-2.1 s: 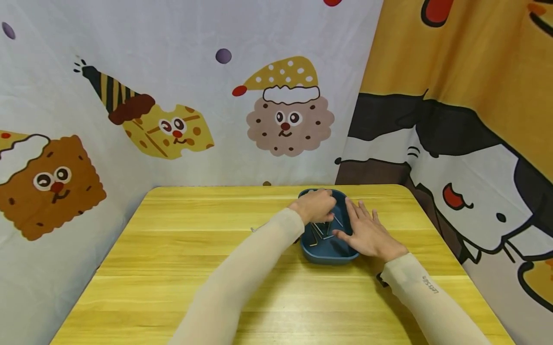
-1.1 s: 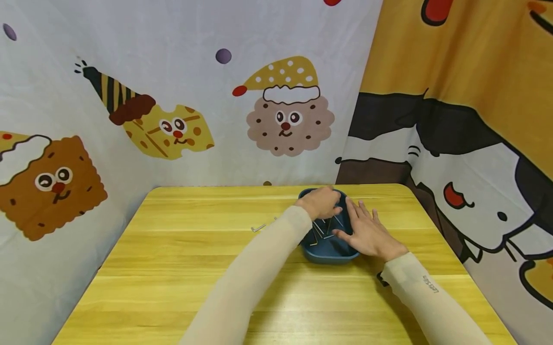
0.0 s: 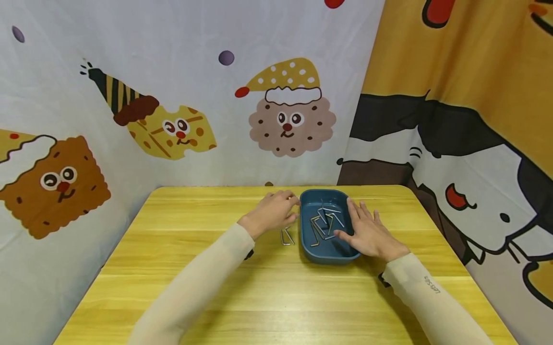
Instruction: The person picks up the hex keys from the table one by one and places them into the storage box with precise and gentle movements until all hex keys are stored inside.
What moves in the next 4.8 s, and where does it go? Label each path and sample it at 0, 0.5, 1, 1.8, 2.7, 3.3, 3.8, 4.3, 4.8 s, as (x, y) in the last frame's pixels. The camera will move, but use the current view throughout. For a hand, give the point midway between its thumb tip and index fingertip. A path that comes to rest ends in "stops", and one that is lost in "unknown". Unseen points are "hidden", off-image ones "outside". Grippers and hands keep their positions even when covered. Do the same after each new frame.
left hand: (301, 211) (274, 222) (274, 226) (276, 230) (274, 234) (274, 232) (272, 232) (276, 231) (285, 228)

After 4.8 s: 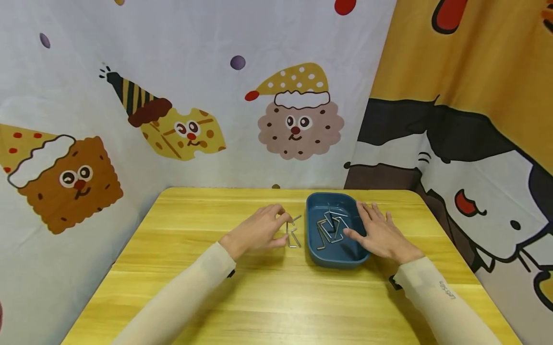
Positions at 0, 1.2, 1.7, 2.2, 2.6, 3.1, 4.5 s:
silver L-shaped hex key: (287, 228) hidden hidden hidden (335, 251) stops
left hand: (291, 230) (335, 243) (340, 244) (342, 246) (341, 244) (332, 236) (272, 237)

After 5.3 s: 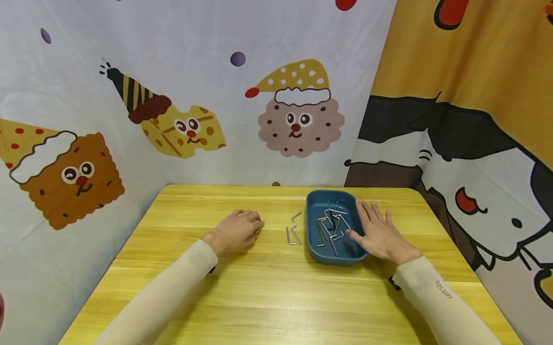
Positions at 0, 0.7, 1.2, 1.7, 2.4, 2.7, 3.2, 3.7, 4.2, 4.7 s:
silver L-shaped hex key: hidden hidden hidden hidden hidden (266, 226) (278, 223) (291, 220) (308, 220) (323, 219)
left hand: (261, 232) (257, 234) (257, 235) (256, 235) (263, 230) (269, 227) (282, 223) (295, 219) (310, 216) (324, 213)

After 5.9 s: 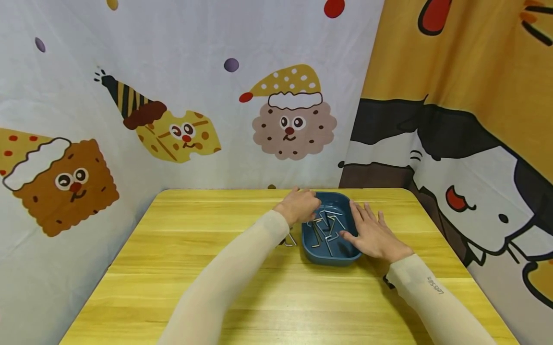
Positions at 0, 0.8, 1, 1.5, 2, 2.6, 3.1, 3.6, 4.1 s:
left hand: (318, 215) (301, 210) (295, 210) (293, 221) stops

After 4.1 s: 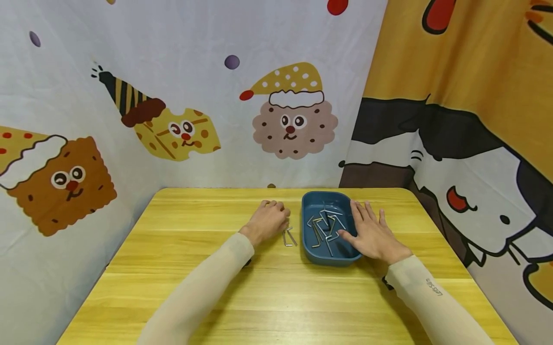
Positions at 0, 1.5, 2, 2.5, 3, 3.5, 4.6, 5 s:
silver L-shaped hex key: hidden (300, 228) (317, 220) stops
left hand: (289, 221) (307, 230) (316, 237) (317, 239) (316, 236) (303, 230) (282, 238) (286, 242)

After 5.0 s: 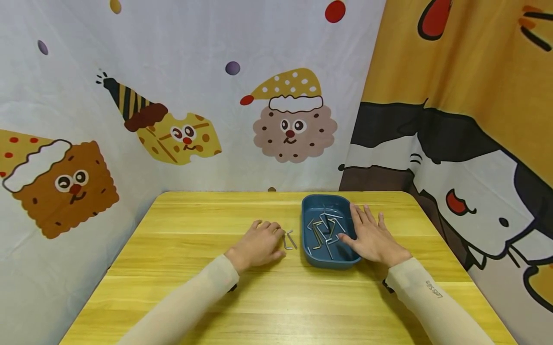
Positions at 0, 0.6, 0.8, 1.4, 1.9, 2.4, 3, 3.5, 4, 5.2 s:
left hand: (286, 245) (289, 246) (290, 245) (291, 244) (291, 244) (292, 244) (291, 243) (289, 243) (288, 243) (294, 227)

